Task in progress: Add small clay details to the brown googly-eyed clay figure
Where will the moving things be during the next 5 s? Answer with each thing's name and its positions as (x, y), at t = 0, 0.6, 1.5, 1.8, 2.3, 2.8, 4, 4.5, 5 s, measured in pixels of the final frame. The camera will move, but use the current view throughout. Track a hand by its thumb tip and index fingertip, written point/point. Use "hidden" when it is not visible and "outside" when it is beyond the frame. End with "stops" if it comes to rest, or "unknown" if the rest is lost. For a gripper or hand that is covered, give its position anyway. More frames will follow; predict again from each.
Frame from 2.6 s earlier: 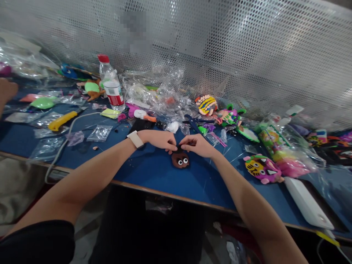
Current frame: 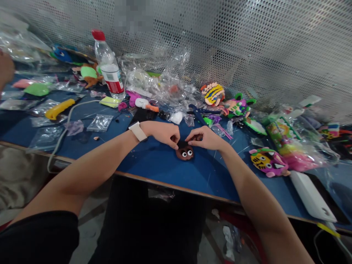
brown googly-eyed clay figure: (185, 152) (185, 152) (185, 152) (185, 152) (185, 152) (185, 152) (184, 131) (190, 129) (189, 129)
black clay hair piece: (183, 144) (183, 143) (182, 144) (182, 145) (184, 145) (185, 144) (188, 123) (192, 121) (191, 121)
left hand: (177, 148)/(170, 148) (185, 148)/(172, 146) (173, 148)/(170, 152) (175, 148)/(171, 150) (180, 148)/(172, 148) (181, 149)/(181, 142) (191, 118)/(189, 121) (194, 117)/(194, 125) (192, 118)/(191, 124)
right hand: (187, 143)/(186, 142) (185, 144)/(184, 142) (182, 148)/(181, 143) (187, 143)/(184, 141) (187, 144)/(187, 142) (186, 147)/(186, 143) (190, 125)/(189, 128) (196, 120)/(193, 115) (193, 120)/(188, 118)

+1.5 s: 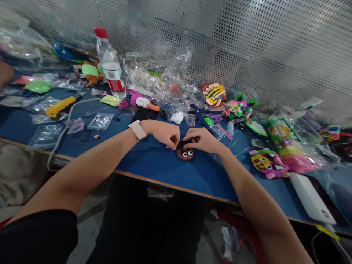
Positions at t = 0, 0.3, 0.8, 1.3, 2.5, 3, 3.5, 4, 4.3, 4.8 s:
brown googly-eyed clay figure: (185, 153) (185, 153) (185, 153) (185, 152) (185, 131) (191, 129) (190, 129) (188, 130) (189, 130) (192, 130)
black clay hair piece: (183, 144) (183, 145) (184, 145) (186, 144) (189, 123) (193, 121) (193, 121) (191, 123) (192, 122) (194, 121)
left hand: (174, 148)/(171, 152) (176, 148)/(172, 150) (180, 148)/(173, 148) (182, 149)/(181, 142) (192, 118)/(190, 120) (196, 117)/(195, 125) (194, 118)/(192, 124) (195, 116)/(190, 126) (195, 114)/(192, 125) (194, 115)/(196, 122)
right hand: (182, 147)/(182, 143) (188, 143)/(185, 141) (188, 144)/(187, 142) (187, 147)/(186, 143) (192, 125)/(190, 128) (197, 120)/(194, 115) (194, 120)/(189, 117) (192, 121)/(189, 118) (194, 120)/(189, 117) (197, 117)/(186, 116)

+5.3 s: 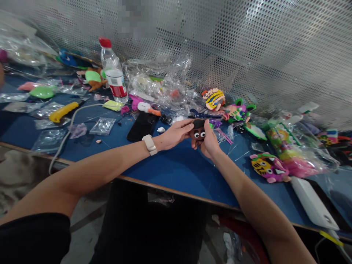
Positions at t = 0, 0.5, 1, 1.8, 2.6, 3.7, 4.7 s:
brown googly-eyed clay figure: (199, 133) (194, 128) (190, 130) (186, 133) (186, 135) stops
black clay hair piece: (199, 124) (197, 119) (195, 123) (190, 126) (186, 128) (189, 128) (189, 127)
left hand: (199, 125)/(206, 124) (190, 120)/(191, 119) (191, 121)/(193, 123) (189, 120)/(193, 126) (187, 120)/(193, 127) (189, 122)/(192, 129) (189, 120)/(195, 129)
right hand: (209, 118)/(188, 125) (196, 123)/(195, 120) (194, 128)/(196, 119) (191, 129)/(190, 122) (190, 130)/(183, 126) (191, 130)/(185, 128) (192, 129)/(188, 126)

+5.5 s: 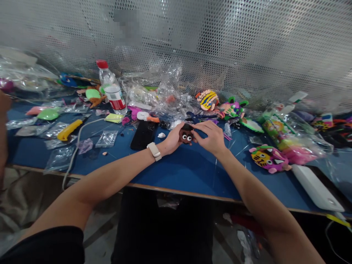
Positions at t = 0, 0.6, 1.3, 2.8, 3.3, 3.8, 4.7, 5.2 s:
brown googly-eyed clay figure: (186, 136) (186, 135) (190, 139) (186, 125) (190, 124) (187, 126) (190, 125) (192, 124)
black clay hair piece: (187, 128) (188, 127) (193, 131) hidden hidden hidden (191, 117) (193, 116)
left hand: (185, 122)/(193, 128) (187, 118)/(195, 125) (191, 119)/(200, 131) (186, 124)/(185, 117) (191, 125)/(187, 126) (182, 115)/(189, 123) (186, 121)/(187, 122) (186, 121)/(188, 120)
right hand: (193, 130)/(189, 127) (192, 130)/(191, 128) (188, 131)/(185, 126) (190, 128)/(190, 123) (192, 126)/(192, 124) (187, 132)/(189, 123) (197, 122)/(195, 122) (199, 120)/(196, 121)

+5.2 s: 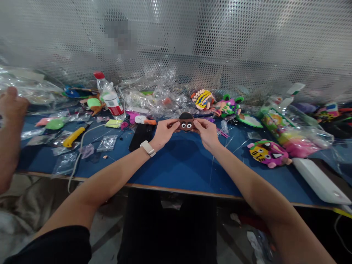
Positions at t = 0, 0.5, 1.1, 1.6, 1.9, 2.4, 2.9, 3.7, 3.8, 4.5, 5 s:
brown googly-eyed clay figure: (186, 125) (184, 133) (184, 149) stops
black clay hair piece: (186, 117) (183, 127) (184, 144) stops
white clay lump: (173, 126) (173, 126) (173, 127) (173, 128) (174, 129) (176, 131) (179, 130) (181, 133) (181, 132) (170, 127) (173, 130)
small white clay bit: hidden hidden hidden hidden hidden hidden hidden hidden hidden (201, 119) (187, 129)
left hand: (180, 123)/(182, 121) (175, 122)/(177, 123) (170, 130)/(173, 126) (173, 132)/(173, 129) (174, 132)/(173, 129) (176, 135)/(178, 128) (179, 131)/(184, 119) (182, 134)/(185, 123) (182, 134)/(185, 123) (168, 127)/(172, 124) (177, 129)/(179, 125)
right hand: (193, 120)/(191, 121) (187, 129)/(187, 126) (189, 131)/(189, 134) (185, 134)/(185, 137) (186, 134)/(185, 136) (187, 131)/(186, 131) (187, 129)/(185, 128) (184, 133)/(182, 131) (185, 132)/(182, 131) (201, 120)/(201, 119) (186, 130)/(185, 130)

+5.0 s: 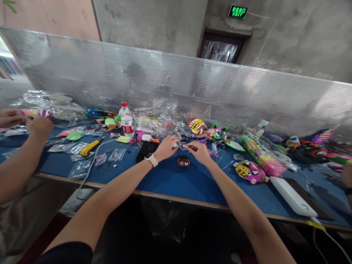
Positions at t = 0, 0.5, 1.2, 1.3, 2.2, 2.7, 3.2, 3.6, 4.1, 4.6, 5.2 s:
left hand: (178, 146)/(180, 143) (180, 152)/(184, 155) (184, 151)/(187, 146) (184, 151)/(187, 149) (184, 148)/(187, 147) (184, 149)/(186, 148) (184, 149)/(186, 146) (184, 147)/(185, 148) (183, 151)/(187, 152) stops
right hand: (185, 147)/(184, 147) (183, 151)/(186, 151) (184, 148)/(191, 144) (183, 150)/(191, 145) (184, 148)/(191, 146) (184, 148)/(190, 147) (184, 148)/(190, 147) (184, 148)/(189, 147) (182, 151)/(184, 145) stops

